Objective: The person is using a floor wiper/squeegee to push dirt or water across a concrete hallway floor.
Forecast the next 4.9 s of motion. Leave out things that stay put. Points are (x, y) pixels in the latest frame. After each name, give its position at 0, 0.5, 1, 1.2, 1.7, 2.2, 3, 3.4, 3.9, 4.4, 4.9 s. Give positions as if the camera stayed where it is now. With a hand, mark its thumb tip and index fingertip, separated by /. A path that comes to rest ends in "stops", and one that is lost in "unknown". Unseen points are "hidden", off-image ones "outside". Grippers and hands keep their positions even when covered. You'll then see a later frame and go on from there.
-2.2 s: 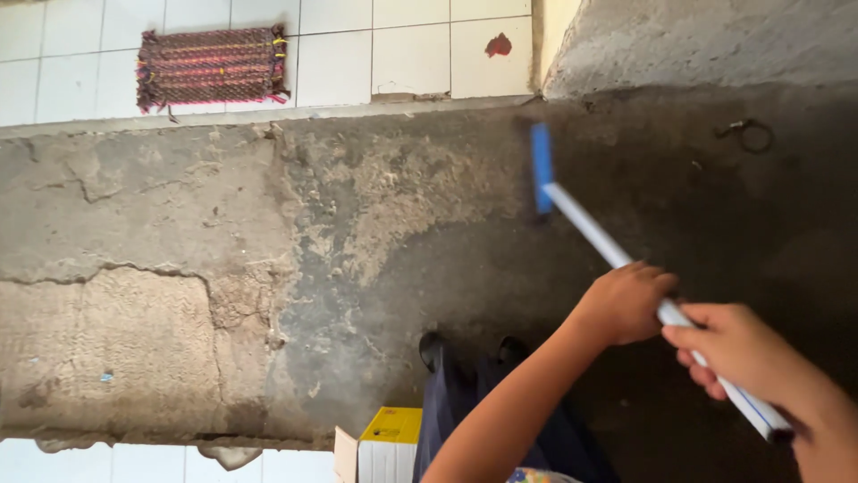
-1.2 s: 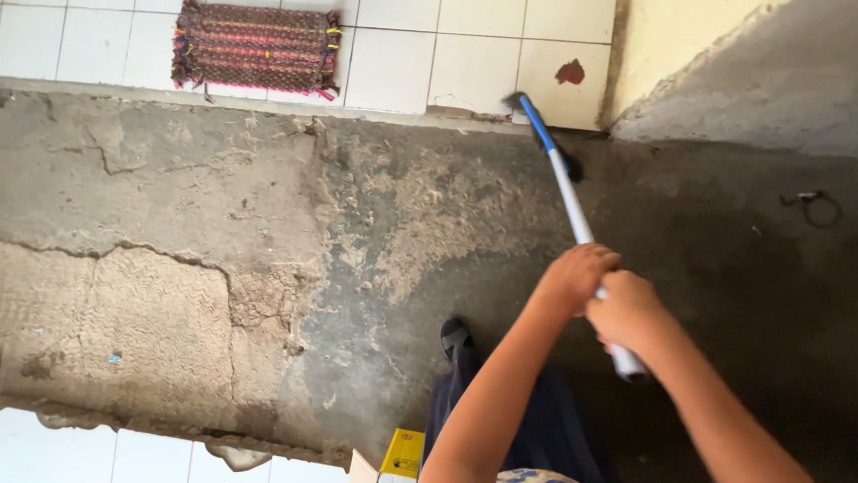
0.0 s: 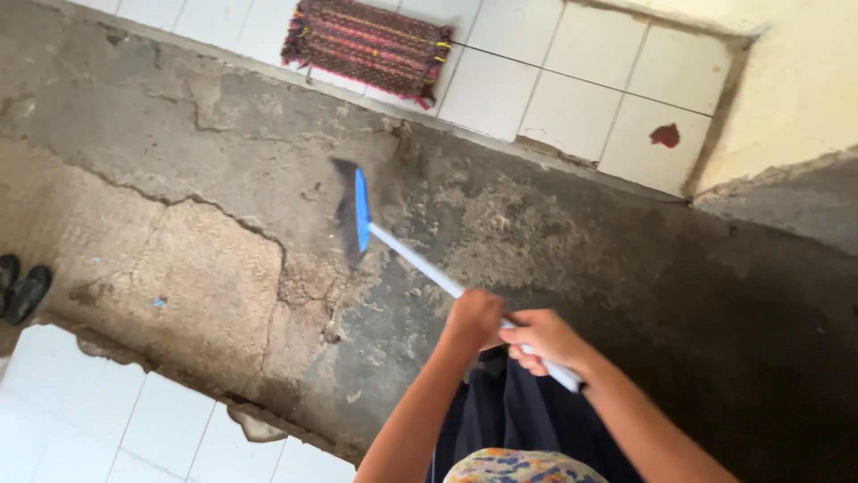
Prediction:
broom with blue head and white handle: (432, 272) (502, 181) (472, 119) (437, 130) (389, 133) (427, 58) (448, 108) (360, 129) (290, 148) (318, 84) (268, 17)
left hand: (506, 329)/(499, 320) (552, 235)/(555, 224) (545, 149)/(538, 154) (497, 160)/(495, 154) (443, 173)/(442, 164) (484, 113)/(481, 94) (511, 160)/(505, 144) (423, 170)/(424, 157) (355, 184)/(357, 175) (371, 118)/(373, 102) (348, 39)/(341, 30)
right hand: (504, 335)/(501, 337) (535, 248)/(534, 251) (528, 180)/(528, 170) (497, 175)/(500, 174) (434, 177)/(437, 182) (463, 122)/(470, 105) (490, 158)/(501, 163) (400, 164)/(401, 169) (324, 172)/(326, 177) (344, 121)/(351, 129) (310, 17)/(317, 24)

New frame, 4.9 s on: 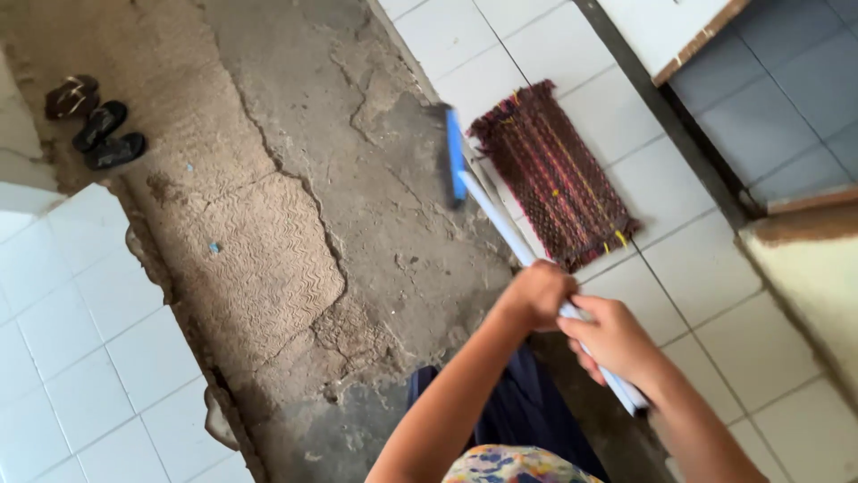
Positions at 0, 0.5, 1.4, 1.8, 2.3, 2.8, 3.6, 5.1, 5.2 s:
broom with blue head and white handle: (512, 239) (454, 208) (452, 126) (367, 107) (374, 97) (313, 101) (450, 413) (405, 238) (405, 218)
left hand: (569, 315)/(569, 296) (507, 266)/(505, 254) (511, 183)/(511, 167) (432, 152)/(430, 148) (433, 118)/(429, 112) (377, 85)/(370, 89) (476, 350)/(467, 361) (467, 188)/(463, 192) (466, 179)/(463, 181)
right hand: (559, 320)/(560, 325) (504, 260)/(503, 261) (491, 173)/(496, 184) (414, 135)/(412, 137) (417, 114)/(426, 118) (392, 85)/(402, 93) (488, 363)/(488, 362) (465, 186)/(463, 191) (468, 177)/(464, 185)

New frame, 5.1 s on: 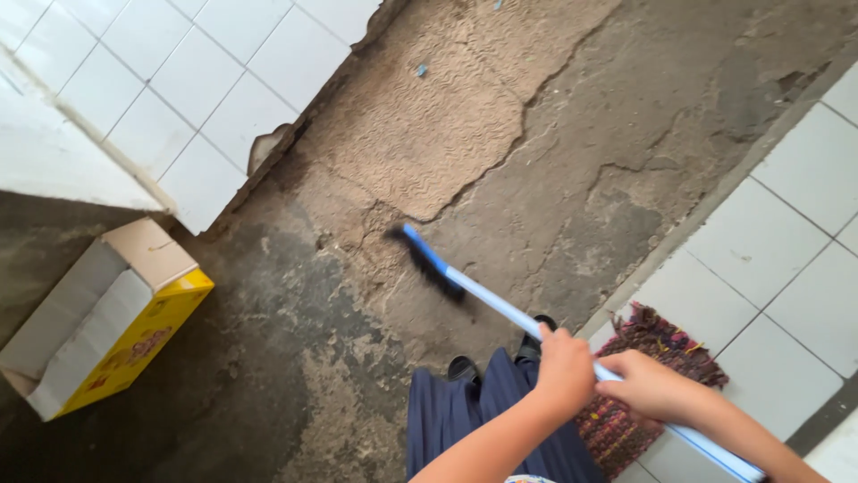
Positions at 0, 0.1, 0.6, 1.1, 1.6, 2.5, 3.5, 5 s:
broom with blue head and white handle: (515, 315) (535, 302) (612, 232) (647, 174) (351, 289) (304, 216) (398, 179) (554, 75)
left hand: (594, 377)/(588, 371) (603, 364)/(599, 359) (689, 297)/(677, 295) (678, 231)/(681, 224) (413, 308)/(406, 303) (347, 248)/(343, 234) (428, 239)/(425, 222) (560, 144)/(569, 126)
right hand: (599, 386)/(590, 377) (608, 376)/(595, 365) (704, 321)/(695, 300) (671, 260)/(667, 257) (432, 320)/(429, 320) (324, 250)/(327, 253) (414, 251)/(412, 252) (550, 138)/(554, 144)

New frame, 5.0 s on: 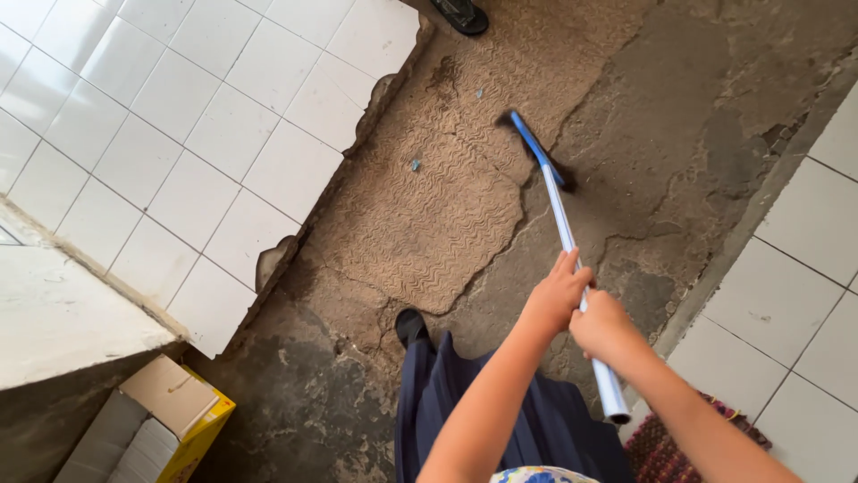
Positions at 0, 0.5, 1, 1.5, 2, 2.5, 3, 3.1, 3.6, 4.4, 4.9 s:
broom with blue head and white handle: (566, 235) (374, 255) (483, 147) (453, 109) outside outside outside outside outside (513, 138) outside
left hand: (582, 299)/(589, 283) (433, 296)/(423, 282) (494, 220)/(506, 202) (497, 158)/(499, 150) (614, 62)/(613, 52) (626, 22)/(630, 14) outside outside outside (451, 124)/(460, 141) (512, 15)/(525, 13)
right hand: (575, 309)/(578, 308) (421, 290)/(424, 293) (475, 210)/(474, 217) (487, 143)/(487, 147) (613, 45)/(611, 53) outside outside outside outside (463, 98)/(446, 99) outside

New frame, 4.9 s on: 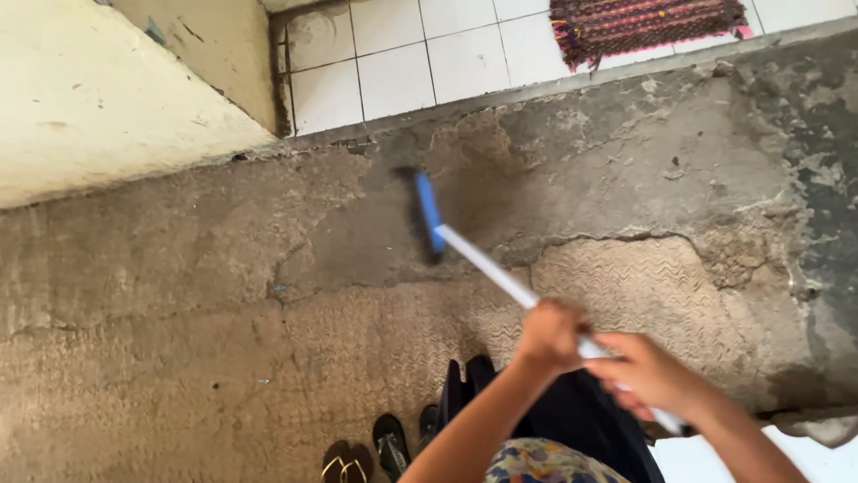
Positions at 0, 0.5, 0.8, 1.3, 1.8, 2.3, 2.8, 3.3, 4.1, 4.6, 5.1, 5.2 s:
broom with blue head and white handle: (503, 279) (506, 301) (474, 285) (406, 307) (495, 225) (538, 159) (526, 110) (434, 153) (338, 213) (345, 207) (256, 244) (267, 211)
left hand: (592, 344)/(580, 336) (549, 361)/(556, 345) (546, 340)/(542, 333) (464, 342)/(464, 330) (567, 264)/(561, 258) (580, 193)/(582, 189) (603, 138)/(593, 132) (481, 176)/(478, 175) (405, 214)/(396, 215) (394, 222)/(388, 224) (337, 244)/(329, 245) (338, 214)/(331, 213)
right hand: (591, 367)/(584, 361) (544, 366)/(547, 374) (537, 359)/(530, 350) (457, 347)/(463, 351) (552, 286)/(552, 290) (576, 203)/(579, 209) (593, 145)/(598, 152) (471, 191)/(476, 195) (392, 222)/(397, 226) (369, 244)/(376, 249) (310, 249)/(309, 251) (309, 232)/(313, 235)

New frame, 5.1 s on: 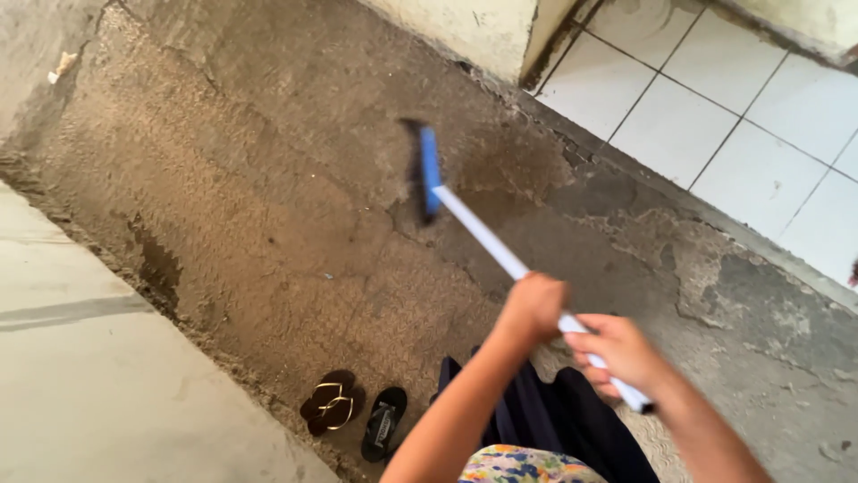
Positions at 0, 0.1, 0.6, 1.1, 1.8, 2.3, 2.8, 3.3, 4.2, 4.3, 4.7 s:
broom with blue head and white handle: (497, 250) (545, 240) (422, 244) (603, 144) (591, 95) (511, 80) (375, 126) (443, 57) (343, 5) (324, 12) outside
left hand: (564, 315)/(555, 308) (607, 308)/(599, 298) (491, 292)/(478, 285) (660, 198)/(650, 192) (669, 131)/(661, 128) (586, 127)/(576, 119) (442, 167)/(432, 161) (489, 89)/(489, 85) (411, 16)/(406, 15) (400, 19)/(392, 21) outside
right hand: (571, 337)/(560, 327) (591, 328)/(585, 327) (491, 293)/(485, 295) (644, 214)/(651, 225) (662, 153)/(663, 153) (576, 128)/(571, 122) (424, 151)/(419, 155) (462, 91)/(467, 95) outside outside outside

